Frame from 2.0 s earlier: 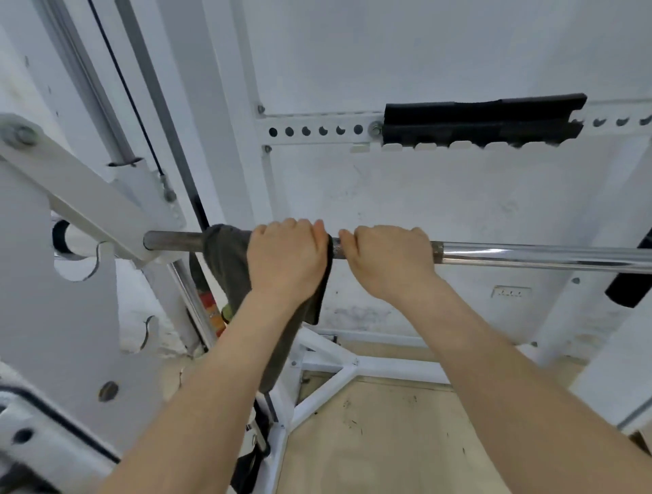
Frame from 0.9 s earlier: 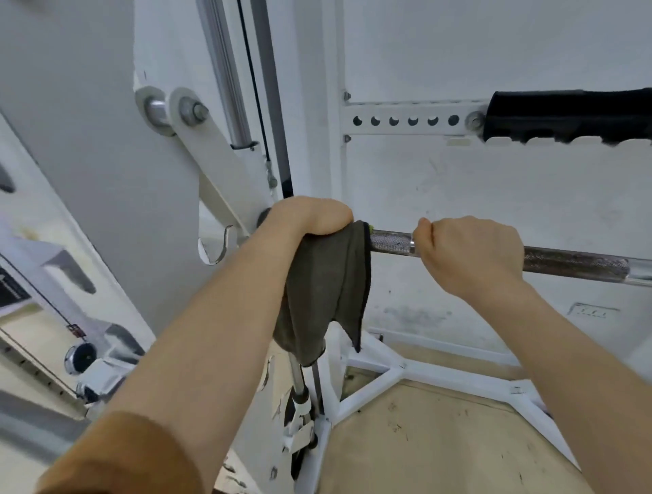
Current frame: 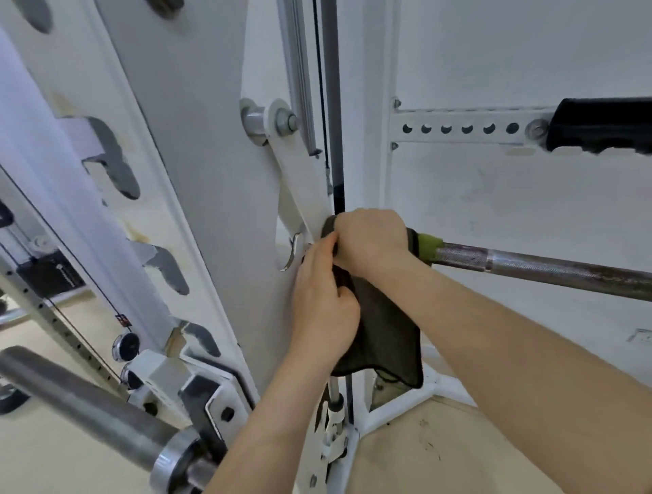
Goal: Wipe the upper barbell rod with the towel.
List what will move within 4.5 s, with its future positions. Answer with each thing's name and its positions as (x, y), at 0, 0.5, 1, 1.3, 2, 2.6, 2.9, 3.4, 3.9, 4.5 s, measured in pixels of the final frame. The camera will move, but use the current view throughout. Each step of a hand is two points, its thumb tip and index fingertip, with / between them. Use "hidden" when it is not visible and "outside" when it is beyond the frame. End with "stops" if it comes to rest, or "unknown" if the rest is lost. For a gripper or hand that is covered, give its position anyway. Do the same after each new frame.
gray and green towel: (382, 321) (393, 284) (375, 310) (347, 289) (487, 302) (485, 332) outside outside outside outside
left hand: (335, 285)/(337, 230) (342, 273)/(343, 223) (345, 285)/(351, 242) (349, 282)/(355, 260) (425, 265)/(432, 234) (382, 270)/(401, 229) (483, 259)/(483, 262) outside outside outside
right hand: (341, 240)/(348, 241) (404, 255)/(419, 247) (328, 213)/(333, 211) (319, 223)/(321, 208) (553, 252)/(554, 267) (445, 263)/(455, 241) (614, 296)/outside outside outside outside

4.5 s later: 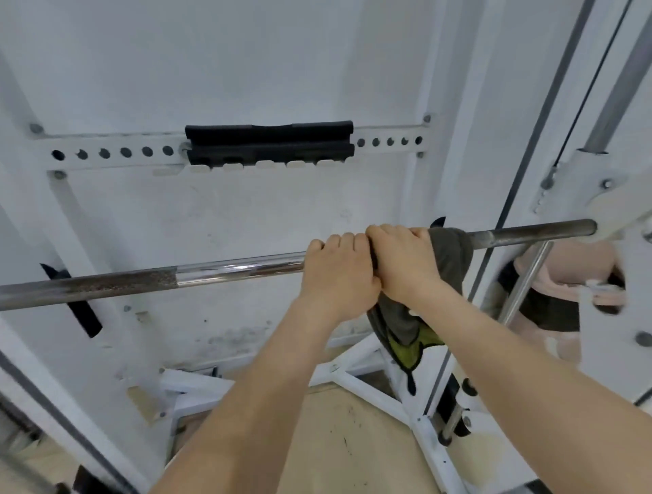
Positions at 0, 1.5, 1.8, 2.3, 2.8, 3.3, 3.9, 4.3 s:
gray and green towel: (413, 311) (547, 282) (548, 289) (551, 287) (532, 272) (553, 282) (396, 296) (357, 305)
left hand: (374, 267)/(361, 248) (551, 262)/(527, 260) (555, 238)/(556, 226) (578, 250)/(562, 247) (487, 235)/(488, 233) (563, 224)/(567, 220) (363, 261)/(368, 256) (347, 257)/(347, 255)
right hand: (372, 258)/(373, 250) (578, 258)/(578, 229) (571, 276)/(558, 241) (592, 264)/(585, 236) (576, 239)/(573, 217) (584, 261)/(582, 251) (497, 260)/(494, 218) (463, 257)/(447, 219)

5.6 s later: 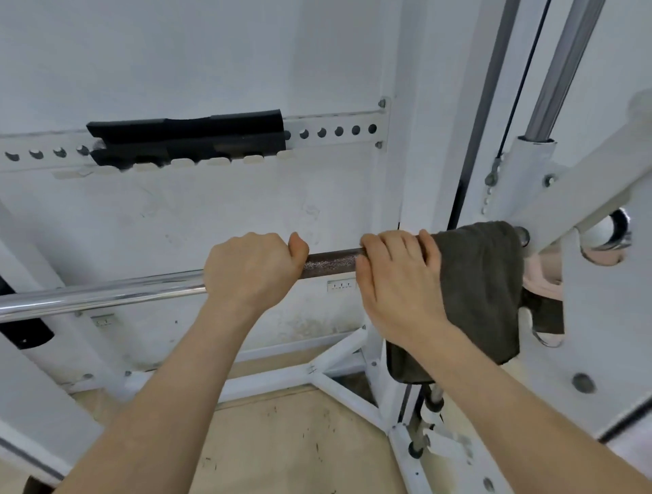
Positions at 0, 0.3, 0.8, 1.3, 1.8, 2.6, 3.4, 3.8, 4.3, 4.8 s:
gray and green towel: (469, 290) (422, 318) (416, 315) (444, 311) (434, 307) (469, 295) (330, 307) (386, 328) (493, 284) (486, 286)
left hand: (292, 231)/(268, 267) (294, 232)/(271, 267) (358, 228)/(329, 259) (350, 228)/(327, 264) (339, 231)/(331, 234) (296, 245)/(301, 236) (229, 289)/(255, 238) (398, 290)/(383, 234) (544, 270)/(500, 248) (466, 259)/(481, 225)
right hand: (365, 257)/(368, 259) (384, 229)/(395, 244) (390, 228)/(402, 249) (442, 212)/(455, 248) (456, 216)/(467, 249) (378, 235)/(376, 256) (252, 284)/(252, 259) (416, 270)/(418, 231) (500, 297)/(501, 276) (520, 226)/(488, 232)

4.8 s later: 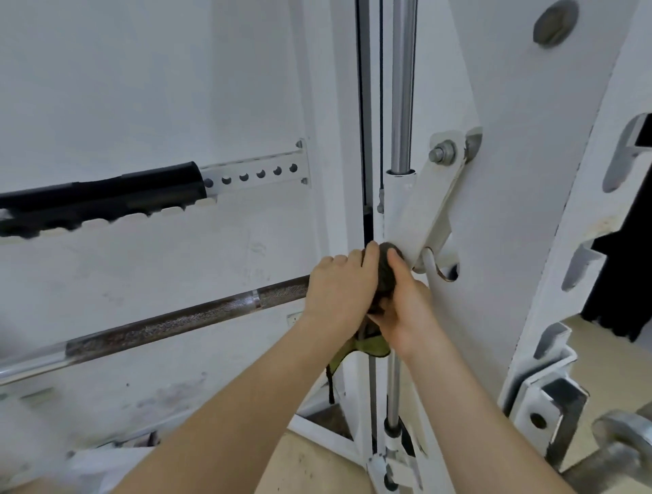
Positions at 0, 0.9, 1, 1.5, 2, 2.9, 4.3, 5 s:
gray and green towel: (372, 311) (313, 310) (269, 337) (261, 354) outside outside (578, 271) (568, 241)
left hand: (354, 287)/(361, 254) (282, 294)/(265, 282) (240, 312)/(222, 294) (267, 329)/(255, 363) (490, 346)/(577, 415) outside (557, 250)/(515, 209) (512, 248)/(483, 204)
right hand: (386, 252)/(369, 259) (310, 320)/(327, 293) (268, 339)/(300, 304) (301, 350)/(332, 336) (505, 383)/(490, 406) outside (501, 205)/(496, 224) (488, 208)/(485, 227)

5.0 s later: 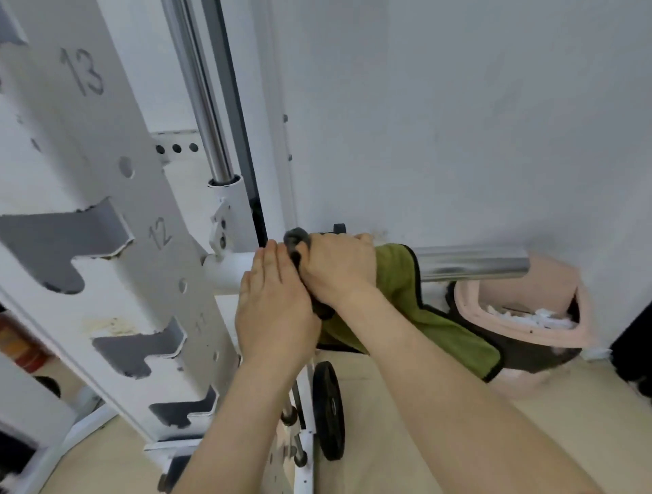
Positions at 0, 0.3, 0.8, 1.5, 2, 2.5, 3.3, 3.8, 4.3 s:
gray and green towel: (402, 300) (419, 310) (395, 330) (412, 320) (417, 333) (389, 333) (348, 319) (340, 329) (343, 312)
left hand: (300, 294)/(279, 236) (328, 277)/(316, 226) (334, 308)/(328, 257) (335, 291)/(337, 238) (337, 339)/(342, 285) (315, 339)/(324, 293) (295, 326)/(285, 274) (303, 329)/(287, 284) (286, 295)/(271, 250)
right hand: (306, 240)/(316, 260) (441, 230)/(451, 254) (344, 244)/(343, 252) (400, 238)/(403, 247) (360, 246)/(356, 245) (330, 248)/(329, 247) (261, 245)/(250, 230) (235, 232)/(250, 251) (266, 233)/(278, 254)

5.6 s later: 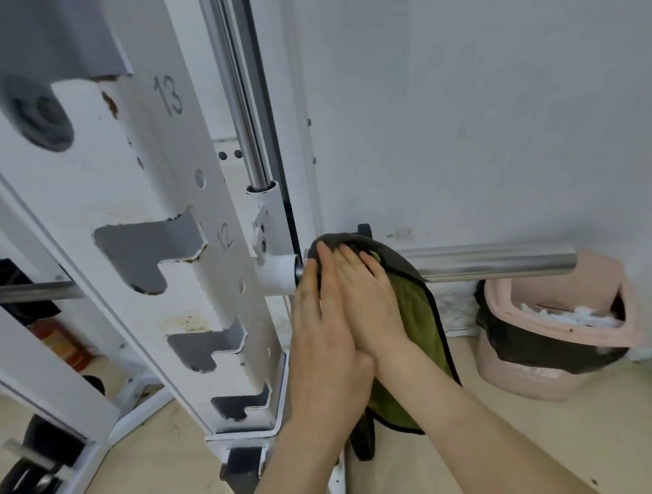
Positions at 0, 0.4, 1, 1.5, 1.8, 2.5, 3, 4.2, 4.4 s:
gray and green towel: (407, 321) (406, 306) (402, 310) (483, 305) (518, 334) (530, 317) (458, 298) (372, 354) (387, 314)
left hand: (342, 335)/(324, 252) (418, 295)/(406, 231) (349, 265)/(348, 231) (378, 286)/(375, 245) (406, 276)/(406, 259) (407, 277)/(406, 259) (412, 296)/(410, 245) (344, 277)/(336, 254) (317, 293)/(317, 268)
right hand: (323, 279)/(321, 251) (418, 219)/(390, 199) (379, 265)/(380, 218) (484, 290)/(504, 242) (448, 273)/(448, 248) (547, 226)/(537, 227) (534, 268)/(507, 244) (375, 279)/(360, 285) (356, 211)/(338, 219)

